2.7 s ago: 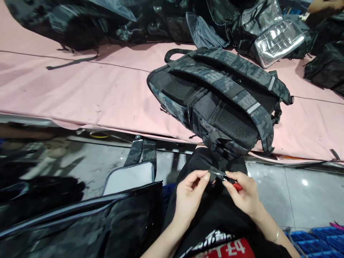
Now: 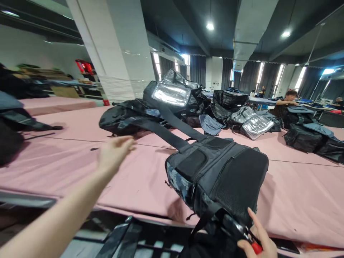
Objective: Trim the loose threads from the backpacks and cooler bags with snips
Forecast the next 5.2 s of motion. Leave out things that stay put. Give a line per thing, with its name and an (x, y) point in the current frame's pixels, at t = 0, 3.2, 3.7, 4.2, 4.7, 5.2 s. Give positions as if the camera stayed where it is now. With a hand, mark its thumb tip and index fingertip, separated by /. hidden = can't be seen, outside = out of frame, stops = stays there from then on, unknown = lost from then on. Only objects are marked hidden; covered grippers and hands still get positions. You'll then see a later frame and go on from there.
camouflage backpack: (218, 176) (189, 183) (192, 184) stops
red-handled thread snips: (250, 240) (247, 242) outside outside outside outside
right hand: (240, 236)/(249, 211) (239, 239)/(245, 243) outside outside outside outside

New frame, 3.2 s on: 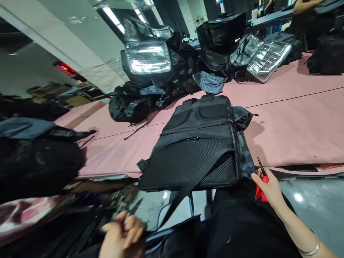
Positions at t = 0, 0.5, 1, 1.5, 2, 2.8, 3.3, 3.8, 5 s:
red-handled thread snips: (262, 176) (250, 202) (248, 203) (249, 203) (255, 200) (258, 193) (260, 205) (260, 207) (262, 205)
right hand: (254, 175)/(260, 176) (248, 207)/(249, 200) (246, 206)/(246, 203) (247, 206)/(246, 204) (251, 208)/(249, 197) (253, 198)/(251, 189) (260, 212)/(256, 202) (260, 213)/(256, 204) (262, 213)/(258, 205)

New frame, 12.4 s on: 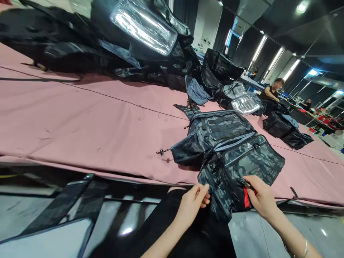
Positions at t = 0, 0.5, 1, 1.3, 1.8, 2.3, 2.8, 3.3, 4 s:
red-handled thread snips: (247, 189) (246, 190) (245, 187) (242, 189) (224, 179) (226, 182) (219, 178) (233, 189) (223, 190)
left hand: (208, 186)/(206, 197) (211, 190)/(205, 182) (218, 179)/(215, 175) (215, 177)/(215, 178) (211, 178)/(212, 181) (212, 176)/(212, 179) (209, 176)/(210, 179) (221, 192)/(216, 189) (215, 190)/(216, 193)
right hand: (251, 187)/(241, 181) (249, 188)/(242, 183) (247, 186)/(246, 175) (239, 188)/(237, 181) (225, 181)/(226, 179) (228, 185)/(230, 181) (220, 179)/(222, 181) (234, 191)/(234, 187) (226, 190)/(228, 194)

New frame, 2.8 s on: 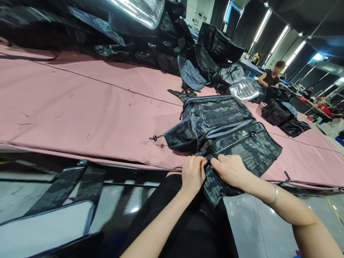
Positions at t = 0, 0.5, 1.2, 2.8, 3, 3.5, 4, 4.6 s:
camouflage backpack: (221, 139) (222, 137) (223, 137) (219, 148) (223, 147) (213, 146) (205, 147) (204, 145)
red-handled thread snips: (214, 163) (227, 174) (217, 174) (272, 177) (272, 180) (275, 175) (235, 138) (235, 135)
left hand: (204, 161)/(205, 164) (215, 177)/(210, 173) (210, 175)/(211, 177) (231, 176)/(231, 183) (222, 142)/(224, 138) (222, 151)/(227, 149) (218, 159)/(223, 156) (217, 160)/(223, 154)
right hand: (215, 164)/(216, 166) (229, 176)/(229, 172) (221, 174)/(223, 178) (267, 173)/(265, 175) (265, 174)/(264, 176) (269, 168)/(267, 172) (230, 132)/(230, 138) (228, 131)/(231, 139)

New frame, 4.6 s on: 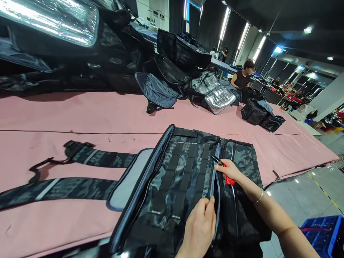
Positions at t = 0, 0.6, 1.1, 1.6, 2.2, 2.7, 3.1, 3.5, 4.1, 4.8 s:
camouflage backpack: (191, 193) (195, 199) (200, 193) (205, 186) (203, 183) (203, 179) (207, 184) (208, 183) (209, 171) (214, 166)
red-handled thread snips: (223, 166) (222, 163) (251, 198) (269, 193) (265, 196) (263, 177) (258, 176) (258, 175) (255, 158) (218, 209)
left hand: (209, 209)/(214, 199) (210, 229)/(214, 213) unknown
right hand: (214, 165)/(219, 171) (214, 156)/(215, 159) (244, 202)/(239, 207) (265, 191)/(259, 191) (260, 196)/(257, 194) (258, 178)/(257, 180) (254, 179)/(255, 181) (253, 179)/(256, 181) (250, 161)/(252, 161) (214, 212)/(210, 201)

